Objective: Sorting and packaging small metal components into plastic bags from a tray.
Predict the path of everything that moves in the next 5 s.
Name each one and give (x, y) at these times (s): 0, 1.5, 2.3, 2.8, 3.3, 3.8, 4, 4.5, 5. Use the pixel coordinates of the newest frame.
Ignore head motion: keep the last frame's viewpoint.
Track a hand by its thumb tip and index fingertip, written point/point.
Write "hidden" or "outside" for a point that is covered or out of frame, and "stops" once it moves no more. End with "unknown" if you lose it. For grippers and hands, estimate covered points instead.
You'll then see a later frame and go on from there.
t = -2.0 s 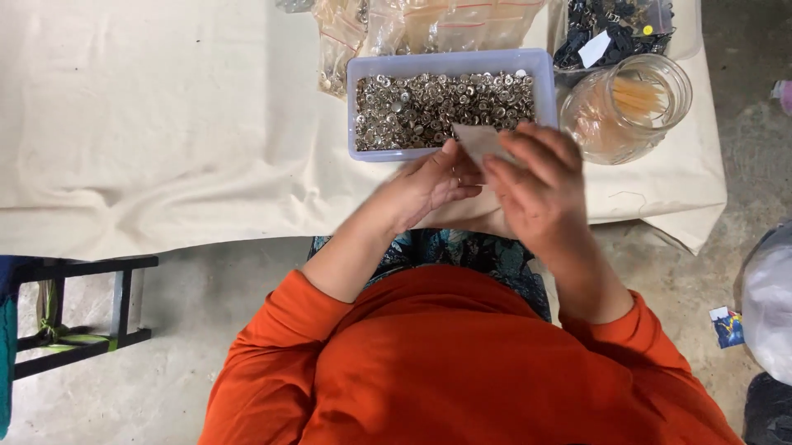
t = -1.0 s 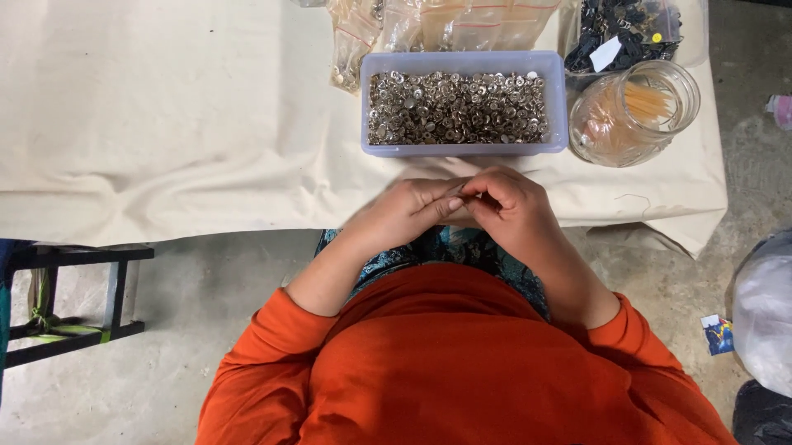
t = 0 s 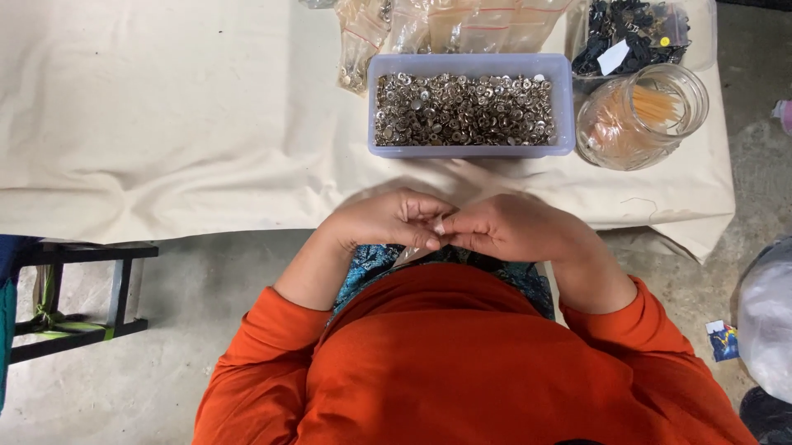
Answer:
small clear zip bag: (423, 242) (430, 99) (431, 103) stops
left hand: (438, 248)/(462, 217) (443, 119)/(437, 74) (442, 122)/(440, 80) (443, 123)/(438, 79) (443, 119)/(448, 81) (442, 122)/(438, 79) (443, 124)/(439, 80) stops
right hand: (450, 240)/(431, 239) (468, 73)/(462, 74) (455, 87)/(448, 83) (452, 90)/(445, 88) (448, 95)/(437, 85) (473, 119)/(468, 115) (472, 100)/(472, 102) (445, 96)/(444, 89) (451, 93)/(448, 91)

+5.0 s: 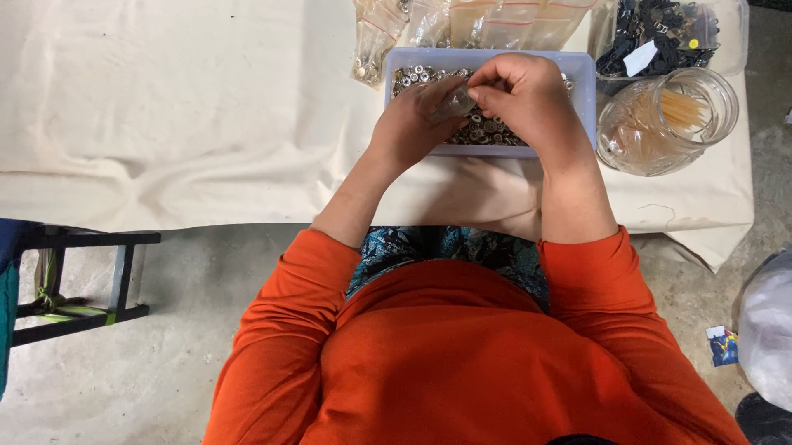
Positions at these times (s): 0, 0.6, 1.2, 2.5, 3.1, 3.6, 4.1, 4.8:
right hand: (473, 92)/(471, 90) (483, 116)/(476, 112) (469, 101)/(459, 90) (477, 93)/(473, 93) (477, 78)/(475, 76) (491, 83)/(484, 82) (491, 80)/(485, 80) (490, 119)/(483, 112)

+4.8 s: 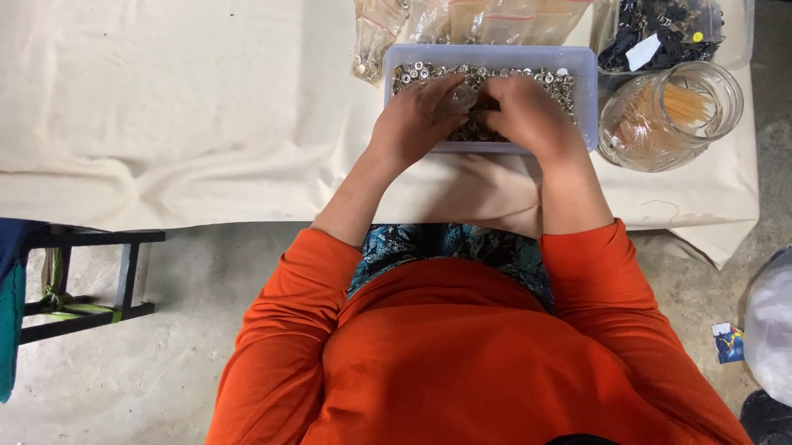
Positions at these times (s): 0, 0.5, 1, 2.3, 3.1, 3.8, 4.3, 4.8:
right hand: (490, 116)/(483, 108) (509, 74)/(502, 75) (481, 75)/(473, 74) (471, 92)/(465, 89) (472, 90)/(466, 85) (486, 129)/(497, 112) (484, 88)/(481, 86) (470, 89)/(464, 87)

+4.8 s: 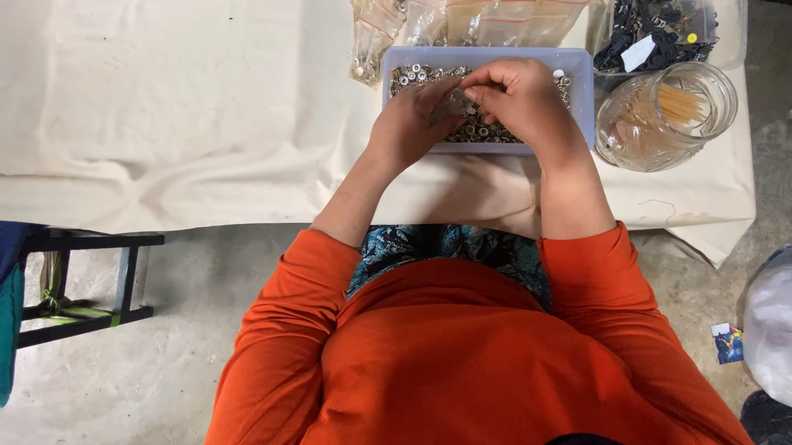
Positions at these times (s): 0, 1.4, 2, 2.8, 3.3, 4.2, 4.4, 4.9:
right hand: (468, 90)/(462, 88) (498, 83)/(495, 80) (470, 97)/(464, 90) (491, 121)/(482, 112) (484, 86)/(479, 85) (505, 136)/(519, 132) (491, 118)/(492, 114) (490, 83)/(481, 77)

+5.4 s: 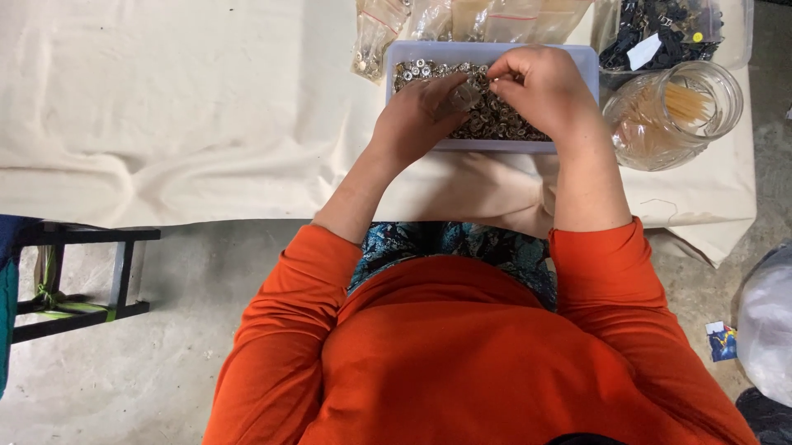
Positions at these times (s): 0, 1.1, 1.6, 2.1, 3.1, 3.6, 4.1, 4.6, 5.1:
right hand: (496, 84)/(488, 81) (471, 89)/(465, 81) (489, 85)/(480, 76) (495, 89)/(492, 90) (491, 108)/(484, 100) (481, 87)/(472, 77) (487, 90)/(482, 90) (491, 81)/(489, 84) (479, 99)/(473, 95)

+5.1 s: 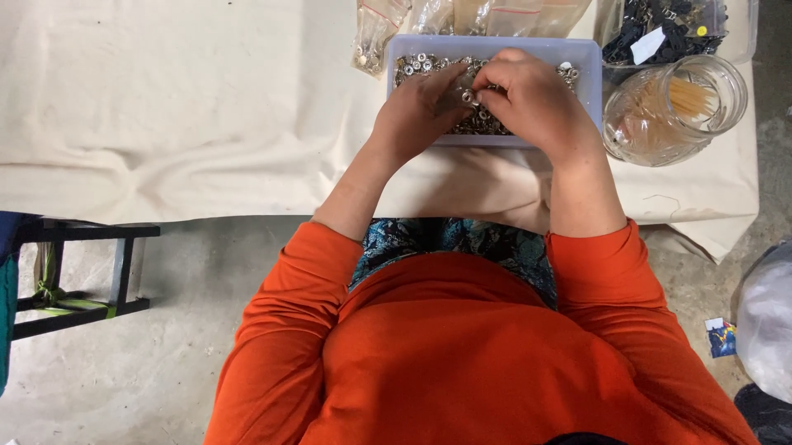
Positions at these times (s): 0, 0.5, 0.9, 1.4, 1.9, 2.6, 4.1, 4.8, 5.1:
small clear zip bag: (459, 89) (459, 84) (461, 81) (462, 93) (429, 41) (385, 36) stops
small clear zip bag: hidden hidden hidden hidden hidden hidden (534, 121) (485, 148) (487, 152)
left hand: (467, 112)/(466, 70) (462, 107)/(464, 65) (467, 118)/(461, 47) (465, 114)/(473, 95) (431, 54)/(444, 46) (375, 68)/(374, 66) (491, 108)/(522, 138) (477, 136)/(486, 140) (474, 153)/(474, 148)
right hand: (482, 94)/(476, 90) (482, 107)/(468, 97) (481, 68)/(488, 71) (474, 92)/(488, 96) (516, 100)/(524, 54) (582, 160)/(584, 135) (533, 156)/(539, 151) (476, 203)/(479, 196) (515, 167)/(518, 155)

